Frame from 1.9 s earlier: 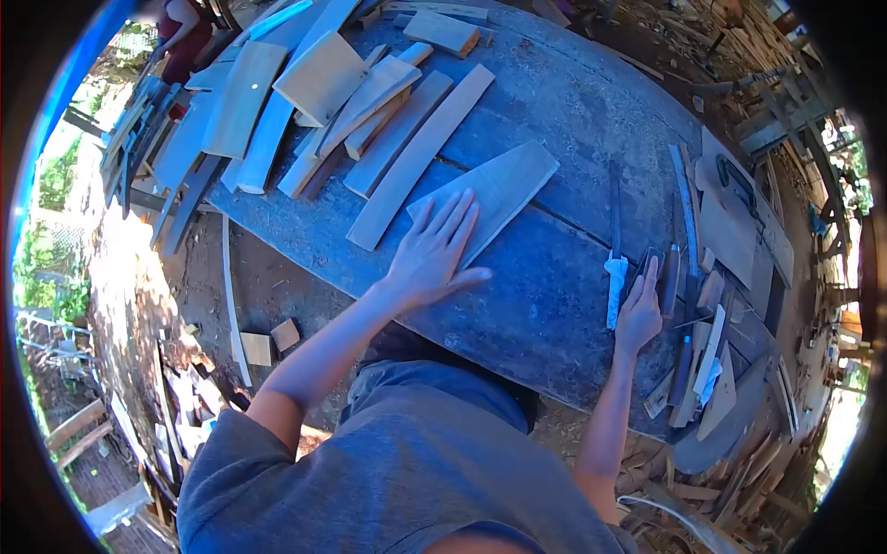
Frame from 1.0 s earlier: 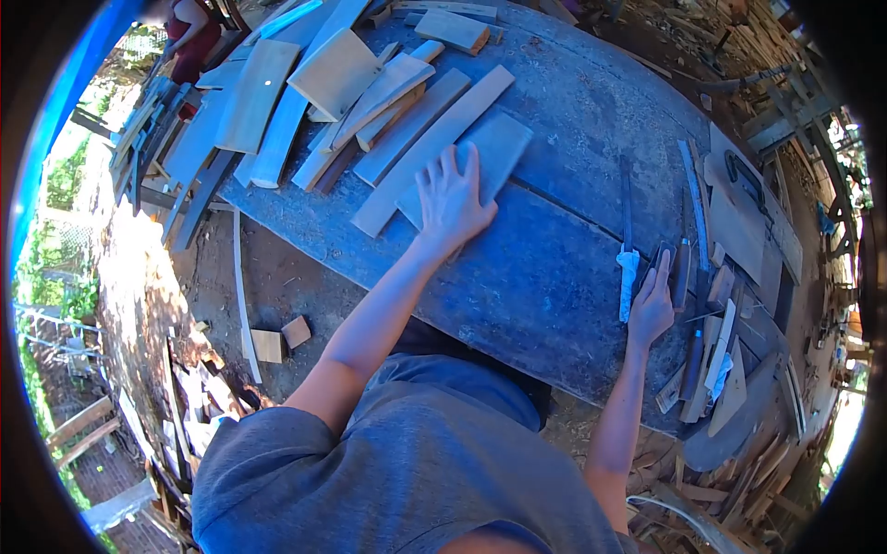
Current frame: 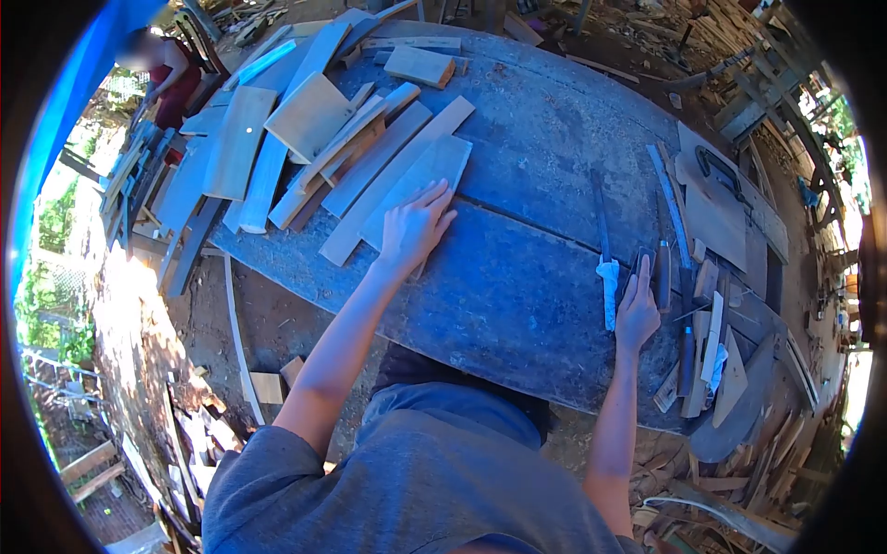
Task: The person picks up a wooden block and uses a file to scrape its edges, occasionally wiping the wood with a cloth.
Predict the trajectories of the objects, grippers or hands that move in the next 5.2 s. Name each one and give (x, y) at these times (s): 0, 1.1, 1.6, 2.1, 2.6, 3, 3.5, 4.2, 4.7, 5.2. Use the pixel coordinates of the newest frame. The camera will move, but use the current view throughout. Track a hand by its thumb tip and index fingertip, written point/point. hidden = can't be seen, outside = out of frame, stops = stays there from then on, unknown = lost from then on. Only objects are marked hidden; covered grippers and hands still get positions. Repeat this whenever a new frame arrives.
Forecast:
wooden block assembly with square plates: (309, 116) (294, 118) (362, 89) (523, 223) (522, 224) (538, 221) (535, 224) (518, 236) (523, 224) (538, 233)
left hand: (448, 212)/(449, 191) (271, 130)/(267, 127) (308, 104)/(315, 88) (493, 235)/(509, 205) (518, 216)/(457, 204) (522, 185)/(474, 152) (524, 206)/(525, 149) (524, 228)/(540, 184) (520, 207)/(519, 171) (515, 279)/(518, 198)

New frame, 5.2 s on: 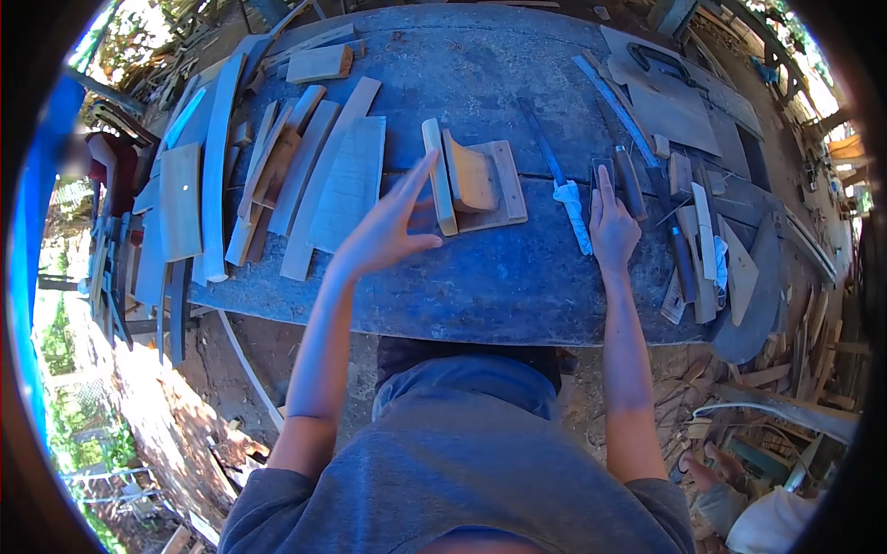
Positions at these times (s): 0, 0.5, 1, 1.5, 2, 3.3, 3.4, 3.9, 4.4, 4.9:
wooden block assembly with square plates: (470, 180) (466, 183) (454, 179) (454, 186) (446, 183) (447, 178) (446, 177) (453, 176) (454, 175) (474, 182)
dark rectangular sanding block: (603, 187) (604, 186) (603, 189) (546, 177) (467, 208) (466, 166) (460, 206) (461, 214) (452, 201) (511, 159)
left hand: (454, 234)/(434, 153) (459, 177)/(431, 149) (479, 212)/(444, 164) (501, 238)/(461, 163) (487, 217)/(464, 165) (485, 213)/(464, 164) (484, 213)/(460, 164) (478, 208)/(462, 173) (455, 211)/(446, 186) (490, 174)/(468, 135)
right hand: (596, 192)/(605, 165) (597, 190)/(605, 164) (598, 191)/(606, 166) (543, 189)/(553, 151) (475, 221)/(477, 179) (471, 186)/(481, 147) (465, 215)/(471, 176) (466, 234)/(476, 190) (462, 225)/(472, 178) (520, 160)/(508, 147)

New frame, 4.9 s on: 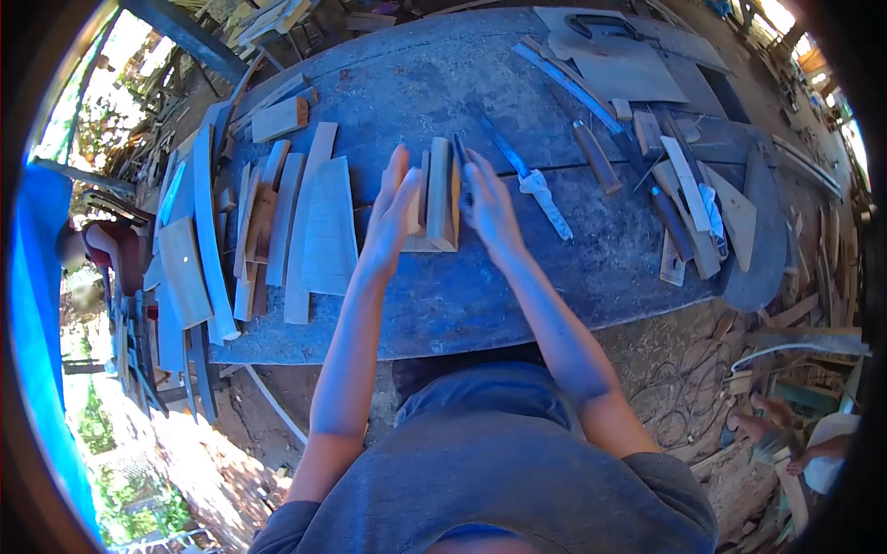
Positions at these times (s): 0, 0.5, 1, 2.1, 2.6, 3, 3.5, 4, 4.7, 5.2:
wooden block assembly with square plates: (432, 198) (430, 196) (428, 195) (427, 196) (426, 194) (421, 192) (423, 193) (409, 207) (406, 213) (418, 220)
dark rectangular sanding block: (463, 166) (448, 162) (444, 169) (452, 241) (452, 246) (446, 218) (461, 252) (466, 215) (409, 217) (447, 182)
left hand: (442, 187)/(417, 155) (421, 164)/(419, 142) (420, 165)/(416, 140) (418, 165)/(410, 146) (419, 164)/(411, 144) (417, 162)/(408, 143) (459, 165)/(415, 143) (380, 197)/(367, 164) (382, 191)/(358, 173) (380, 218)/(369, 204)
right hand: (469, 165)/(459, 155) (447, 174)/(461, 145) (447, 179)/(455, 151) (459, 246)/(459, 223) (460, 258)/(459, 232) (454, 230)/(456, 198) (468, 263)/(471, 232) (476, 230)/(484, 182) (422, 235)/(412, 192) (451, 184)/(448, 159)

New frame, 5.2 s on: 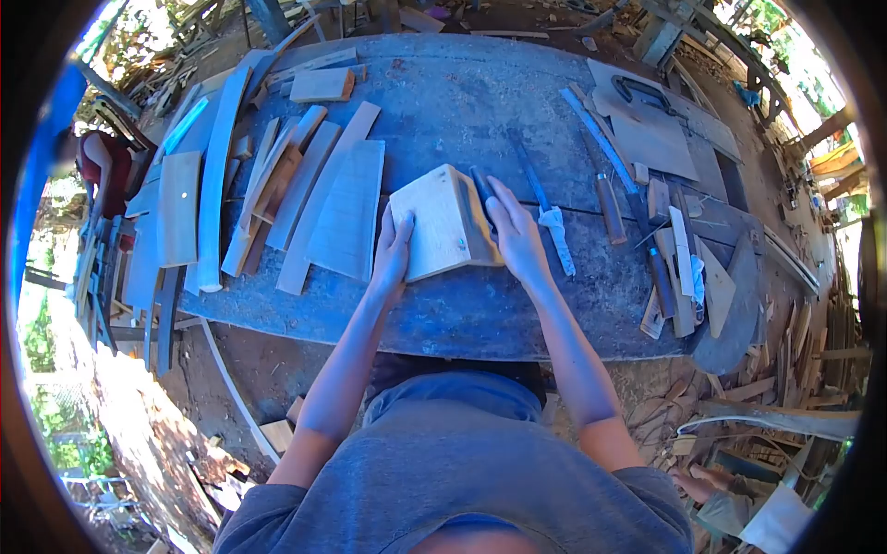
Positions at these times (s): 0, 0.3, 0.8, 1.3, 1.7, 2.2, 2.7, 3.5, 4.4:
wooden block assembly with square plates: (443, 223) (444, 221) (460, 220) (463, 221) (464, 220) (448, 236) (468, 230) (447, 218) (462, 219)
dark rectangular sanding block: (485, 195) (472, 211) (453, 255) (456, 254) (455, 241) (453, 180) (467, 257) (452, 184) (483, 181)
left hand: (411, 210)/(398, 194) (440, 242)/(408, 198) (455, 271)/(420, 176) (455, 274)/(421, 179) (460, 274)/(419, 181) (436, 211)/(413, 181) (437, 203)/(420, 178) (448, 204)/(407, 178) (450, 203)/(414, 177)
right hand: (491, 198)/(491, 175) (477, 214)/(481, 190) (461, 271)/(461, 234) (464, 264)/(463, 233) (463, 254)/(464, 221) (461, 187)/(462, 165) (475, 272)/(476, 242) (464, 188)/(465, 165) (487, 189)/(488, 172)

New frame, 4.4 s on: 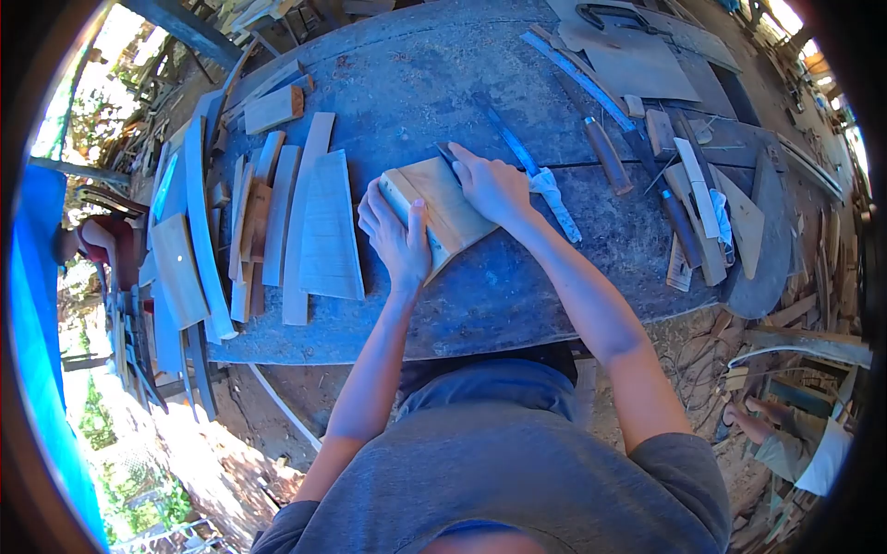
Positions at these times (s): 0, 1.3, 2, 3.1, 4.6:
dark rectangular sanding block: (453, 162) (451, 240) (432, 163) (456, 239) (513, 214)
right hand: (459, 171)/(457, 150) (463, 258)/(453, 218) (443, 176)/(433, 136) (466, 257)/(464, 218) (515, 226)/(515, 198)

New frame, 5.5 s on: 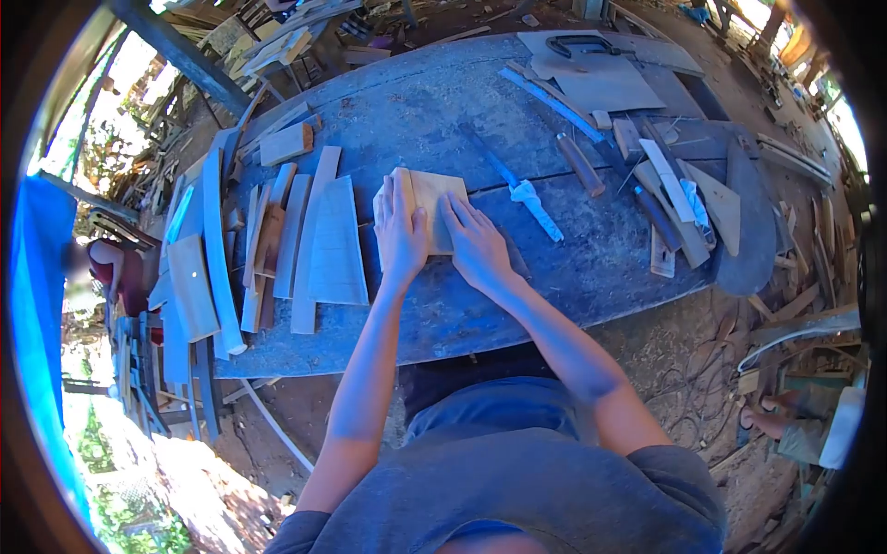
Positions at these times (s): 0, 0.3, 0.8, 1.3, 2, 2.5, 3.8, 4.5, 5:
metal file with cloth-wrapped handle: (514, 183) (514, 183) (516, 184) (515, 184) (463, 245) (465, 279) (460, 261) (459, 268) (458, 255)
left hand: (420, 210)/(397, 171) (418, 206)/(391, 172) (434, 263)/(407, 200) (398, 243)/(397, 184) (404, 236)/(405, 184) (397, 222)/(398, 189) stops
right hand: (460, 235)/(446, 197) (502, 235)/(496, 208) (534, 213)/(538, 196) (534, 214)/(539, 204) (477, 272)/(474, 244) (489, 317)/(480, 280) (479, 297)/(472, 257) (482, 305)/(472, 264) (479, 297)/(468, 258)

